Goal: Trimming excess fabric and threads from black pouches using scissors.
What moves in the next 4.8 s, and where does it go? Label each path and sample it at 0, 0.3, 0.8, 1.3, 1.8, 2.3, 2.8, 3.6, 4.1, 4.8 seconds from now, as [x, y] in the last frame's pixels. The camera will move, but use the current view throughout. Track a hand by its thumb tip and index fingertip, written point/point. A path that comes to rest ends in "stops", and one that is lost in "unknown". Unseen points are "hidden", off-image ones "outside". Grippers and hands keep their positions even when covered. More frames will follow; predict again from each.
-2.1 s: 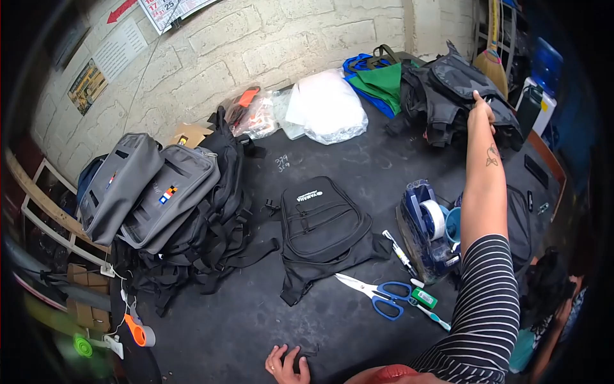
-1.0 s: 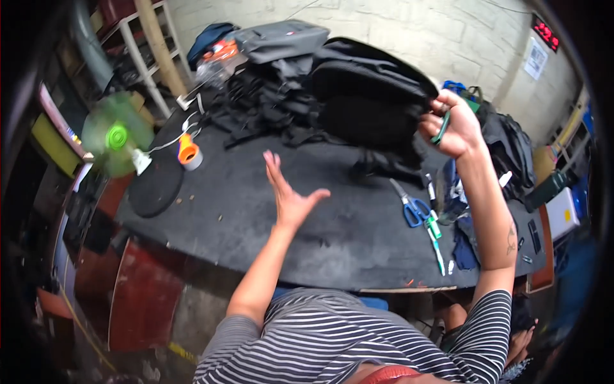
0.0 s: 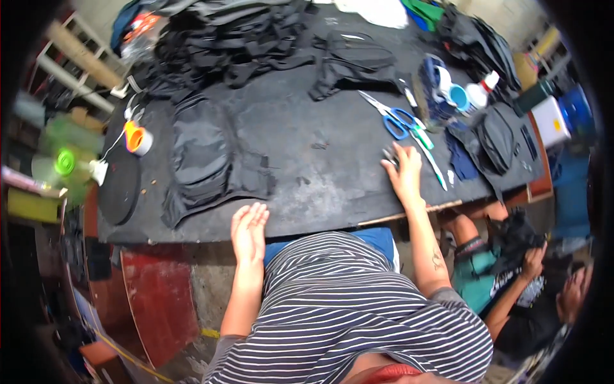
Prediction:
black fabric pouch: [204, 156] [204, 156] [219, 141] [264, 134] [267, 132] [270, 130] [268, 130] [268, 129] [270, 130] [268, 139]
blue-handled scissors: [389, 114] [389, 114] [387, 113] [412, 150] [357, 201] [355, 202] [355, 202] [356, 204] [352, 201] [371, 209]
left hand: [250, 210]/[248, 205] [234, 189]/[243, 188] [272, 169]/[264, 155] [322, 181]/[313, 159] unknown
right hand: [386, 164]/[395, 145] [432, 156]/[433, 151] [393, 131]/[403, 117] [404, 174]/[405, 160] [359, 221]/[350, 216] [353, 224]/[351, 222] [350, 220]/[353, 223] [346, 225]/[355, 227] [347, 219]/[352, 224] [390, 227]/[393, 231]

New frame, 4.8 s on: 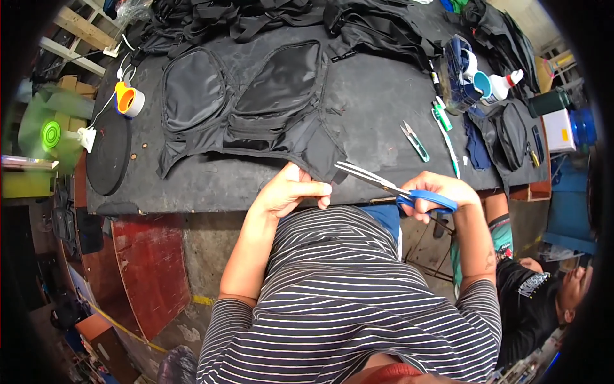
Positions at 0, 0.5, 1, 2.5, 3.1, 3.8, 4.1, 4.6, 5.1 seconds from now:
black fabric pouch: [282, 98] [277, 108] [280, 105] [278, 104] [280, 104] [276, 112] [261, 113] [272, 111] [279, 105]
blue-handled scissors: [401, 192] [389, 192] [384, 204] [367, 198] [375, 197] [418, 169] [397, 181] [378, 164] [408, 139]
left hand: [329, 190]/[332, 165] [311, 193]/[304, 164] [314, 195]/[292, 168] [314, 194]/[295, 169] [311, 201]/[309, 178] [278, 107]/[263, 114] [319, 97]/[308, 96] [304, 173]/[310, 166] [355, 137]/[360, 135]
right hand: [412, 212]/[412, 215] [397, 206]/[406, 217] [388, 215]/[398, 226] [369, 219]/[385, 215] [383, 219]/[393, 213] [422, 174]/[411, 190] [399, 186]/[391, 206] [365, 170]/[380, 165] [383, 154]/[385, 151]

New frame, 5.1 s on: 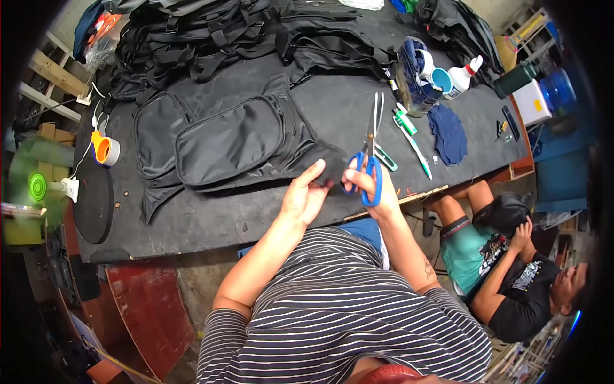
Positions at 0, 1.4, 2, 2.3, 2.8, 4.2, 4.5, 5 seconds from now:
black fabric pouch: [242, 142] [234, 141] [233, 141] [230, 145] [225, 146] [224, 143] [228, 141] [223, 139]
blue-handled scissors: [370, 154] [353, 191] [353, 191] [366, 180] [350, 203] [338, 207] [345, 202] [410, 143]
left hand: [319, 161]/[323, 158] [332, 163]/[330, 157] [331, 162]/[328, 155] [292, 187]/[299, 174] [287, 199]/[284, 188] [289, 205]/[280, 188] [287, 208]/[278, 188] [201, 171]/[173, 166]
right hand: [347, 173]/[349, 169] [342, 204]/[347, 210] [338, 208]/[349, 211] [362, 193]/[362, 205] [352, 214]/[366, 222] [339, 224]/[357, 221] [353, 219]/[365, 217] [411, 159]/[420, 147]

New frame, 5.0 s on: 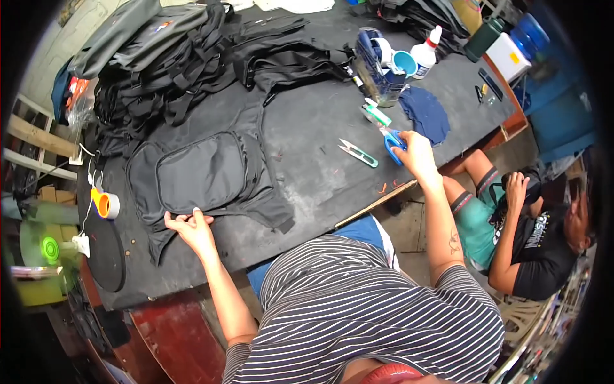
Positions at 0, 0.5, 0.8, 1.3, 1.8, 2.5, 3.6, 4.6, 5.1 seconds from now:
black fabric pouch: [209, 173] [244, 158] [271, 157] [278, 155] [263, 180] [257, 170] [266, 174] stops
green thread snips: [360, 154] [360, 154] [361, 153] [361, 155] [367, 155] [324, 171] [344, 168] [338, 188] [364, 184]
left hand: [194, 207]/[169, 207] [193, 151]/[179, 124] [200, 149]/[198, 135] [240, 171]/[235, 157] [322, 207]/[322, 180] [310, 176]/[303, 160] [326, 193]/[323, 196] [327, 196]/[323, 198] [208, 172]/[188, 163]
right hand: [393, 150]/[399, 136] [357, 159]/[360, 143] [359, 159]/[363, 149] [359, 160]/[363, 151] [373, 153]/[371, 149] [319, 172]/[324, 160] [331, 173]/[336, 161] [338, 192]/[344, 183] [354, 181]/[360, 171]

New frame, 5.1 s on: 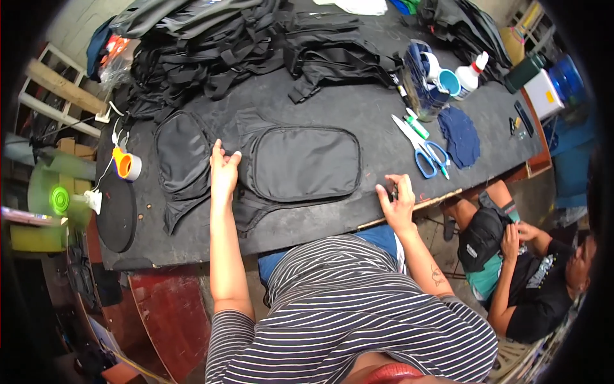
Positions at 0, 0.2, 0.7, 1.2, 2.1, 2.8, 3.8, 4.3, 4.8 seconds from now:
black fabric pouch: [299, 165] [312, 171] [277, 131] [301, 145] [296, 140] [303, 151] [287, 169] [289, 163] [294, 183]
green thread snips: [392, 192] [395, 190] [418, 180] [420, 182] [414, 161] [402, 166] [389, 173] [380, 129] [378, 165]
left hand: [239, 152]/[220, 140] [243, 144]/[246, 147] [301, 174]/[316, 128] [320, 218]/[323, 193] [349, 164]/[346, 166] [255, 204]/[253, 187] [351, 146]/[343, 140] [341, 142]/[343, 141] [359, 168]/[354, 162]
right hand: [382, 186]/[390, 178] [386, 184]/[390, 179] [410, 177]/[406, 175] [409, 178]/[406, 176] [404, 162]/[399, 164] [389, 171]/[388, 167] [385, 180]/[391, 163] [368, 140]/[373, 129] [364, 172]/[369, 164]

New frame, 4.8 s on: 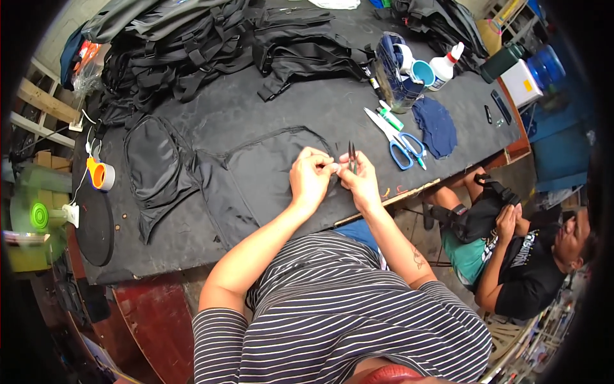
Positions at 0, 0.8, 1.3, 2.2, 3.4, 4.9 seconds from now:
black fabric pouch: [267, 182] [264, 186] [262, 186] [300, 165] [300, 176] [308, 178]
green thread snips: [352, 159] [359, 160] [342, 165] [380, 109] [315, 129] [321, 124]
left hand: [333, 164]/[327, 157] [314, 162]/[320, 168] [314, 170]/[316, 157] [314, 144]/[311, 140] [278, 114]/[274, 125] [288, 112]/[290, 117]
right hand: [338, 168]/[342, 159] [346, 164]/[352, 149] [339, 177]/[343, 165] [360, 119]/[368, 101] [308, 133]/[315, 123] [314, 131]/[322, 117]

